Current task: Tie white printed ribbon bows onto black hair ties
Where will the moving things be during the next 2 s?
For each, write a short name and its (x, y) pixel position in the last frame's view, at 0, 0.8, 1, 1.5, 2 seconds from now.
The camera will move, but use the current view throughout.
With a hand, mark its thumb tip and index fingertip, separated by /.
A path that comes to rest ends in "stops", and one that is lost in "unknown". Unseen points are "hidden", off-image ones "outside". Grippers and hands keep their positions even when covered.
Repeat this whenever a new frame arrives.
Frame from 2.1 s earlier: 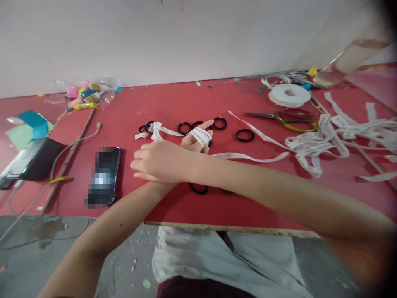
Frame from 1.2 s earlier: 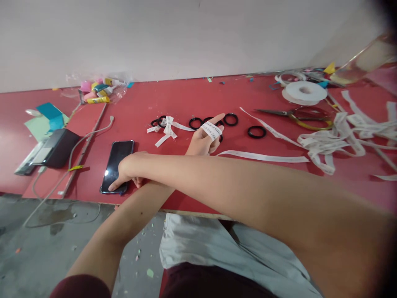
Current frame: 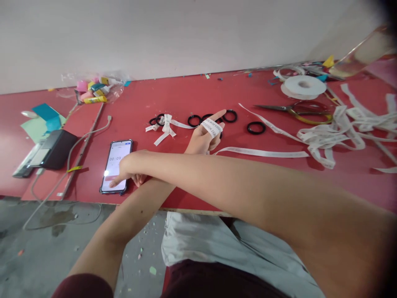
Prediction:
left hand: (228, 121)/(229, 109) (223, 122)/(226, 110) (226, 120)/(228, 109) (223, 115)/(224, 104) (225, 114)/(223, 100)
right hand: (108, 191)/(135, 187) (216, 117)/(212, 98) (215, 138)/(218, 116) (217, 139)/(218, 137) (218, 141)/(219, 140)

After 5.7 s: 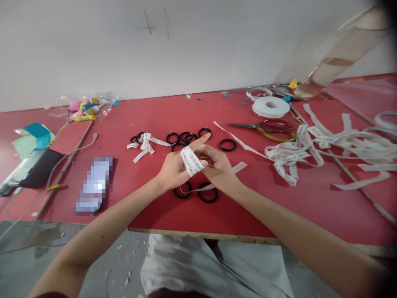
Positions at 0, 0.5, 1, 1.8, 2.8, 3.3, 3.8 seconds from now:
white printed ribbon strip: (192, 161) (196, 151) (195, 152) (189, 146) (189, 149) (191, 149) (197, 149)
left hand: (207, 161)/(209, 153) (204, 138)/(214, 127) unknown
right hand: (193, 160)/(192, 158) (209, 150)/(206, 144) (198, 162)/(193, 163) (201, 161)/(196, 162) (186, 180)/(179, 161) (185, 180)/(182, 163) (201, 162)/(194, 161)

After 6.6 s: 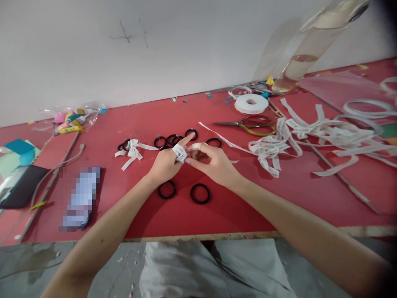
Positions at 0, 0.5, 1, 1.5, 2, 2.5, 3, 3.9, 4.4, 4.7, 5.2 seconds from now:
white printed ribbon strip: (181, 153) (180, 152) (179, 151) (185, 158) (188, 159) (182, 156) (176, 152) (173, 153) (170, 143) (170, 142) (173, 144)
black hair tie: (200, 194) (200, 194) (200, 194) (200, 194) (200, 194) (200, 194) (200, 194) (199, 194) (194, 170) (203, 153) (208, 151)
left hand: (182, 156)/(193, 139) (182, 156)/(192, 136) (186, 154)/(190, 130) (186, 161)/(196, 139) (188, 164)/(199, 145) (193, 158)/(199, 137) (187, 148)/(198, 134) (162, 129)/(173, 122) (169, 134)/(178, 125) (174, 137)/(183, 123) (176, 141)/(185, 125)
right hand: (186, 159)/(185, 154) (187, 155)/(190, 157) (188, 153)/(190, 155) (189, 152)/(191, 154) (190, 151)/(195, 156) (190, 150)/(190, 154) (189, 150)/(193, 156) (196, 193)/(190, 193) (194, 168)/(192, 168) (199, 153)/(196, 154) (200, 145)/(197, 139)

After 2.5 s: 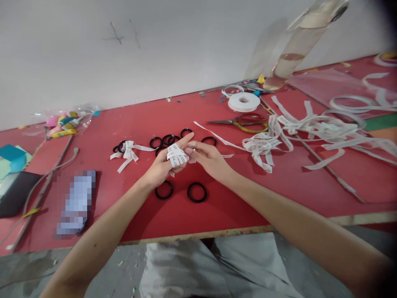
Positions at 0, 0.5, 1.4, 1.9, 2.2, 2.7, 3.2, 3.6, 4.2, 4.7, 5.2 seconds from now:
white printed ribbon strip: (177, 156) (170, 152) (168, 154) (165, 143) (165, 143) (168, 144) (169, 150) (175, 152) (177, 159) (174, 154) (174, 151)
black hair tie: (197, 192) (197, 192) (195, 193) (190, 169) (198, 152) (203, 150) (190, 150) (191, 158) (190, 166) (215, 172) (211, 171)
left hand: (188, 158)/(193, 136) (181, 148)/(193, 134) (156, 130)/(167, 122) (163, 134)/(172, 125) (168, 138)/(176, 123) (171, 141)/(179, 125) (176, 144)/(190, 133) (182, 150)/(196, 137) (185, 158)/(202, 144) (179, 153)/(195, 137) (177, 150)/(192, 134)
right hand: (184, 150)/(185, 154) (184, 150)/(188, 156) (192, 192)/(186, 193) (190, 168)/(188, 167) (195, 152)/(191, 154) (195, 144)/(191, 138) (201, 139)/(190, 134) (215, 135)/(200, 137) (195, 157)/(180, 156) (197, 162)/(185, 165) (220, 164)/(202, 164)

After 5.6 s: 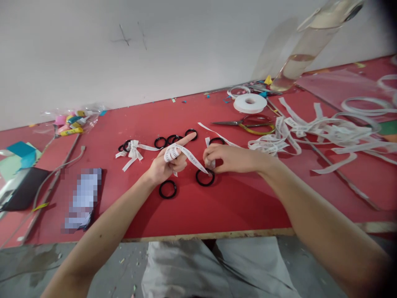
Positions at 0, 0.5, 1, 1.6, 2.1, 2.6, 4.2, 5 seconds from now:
white printed ribbon strip: (178, 151) (178, 150) (178, 154) (175, 154) (174, 158) (182, 165) (168, 153) (174, 155)
black hair tie: (205, 176) (200, 150) (194, 133) (183, 146) (175, 155) (179, 163) hidden (160, 153)
left hand: (183, 149)/(196, 133) (185, 152)/(196, 149) (187, 157)/(190, 159) (185, 154)/(196, 156) (190, 163)/(202, 157) (198, 172)/(210, 155) unknown
right hand: (213, 171)/(212, 174) (204, 143)/(205, 155) (196, 130)/(202, 141) (199, 125)/(192, 127) unknown

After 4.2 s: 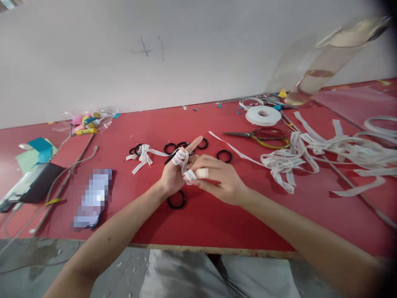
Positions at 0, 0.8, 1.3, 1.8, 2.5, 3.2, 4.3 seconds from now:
white printed ribbon strip: (182, 161) (186, 163) (189, 164) (186, 162) (196, 164) (195, 166) (189, 161)
right hand: (191, 183)/(189, 185) (199, 175)/(195, 179) (199, 174)/(200, 177) (205, 168)/(204, 173) (195, 175)/(187, 174) (217, 161)/(213, 169) (204, 173)/(201, 175)

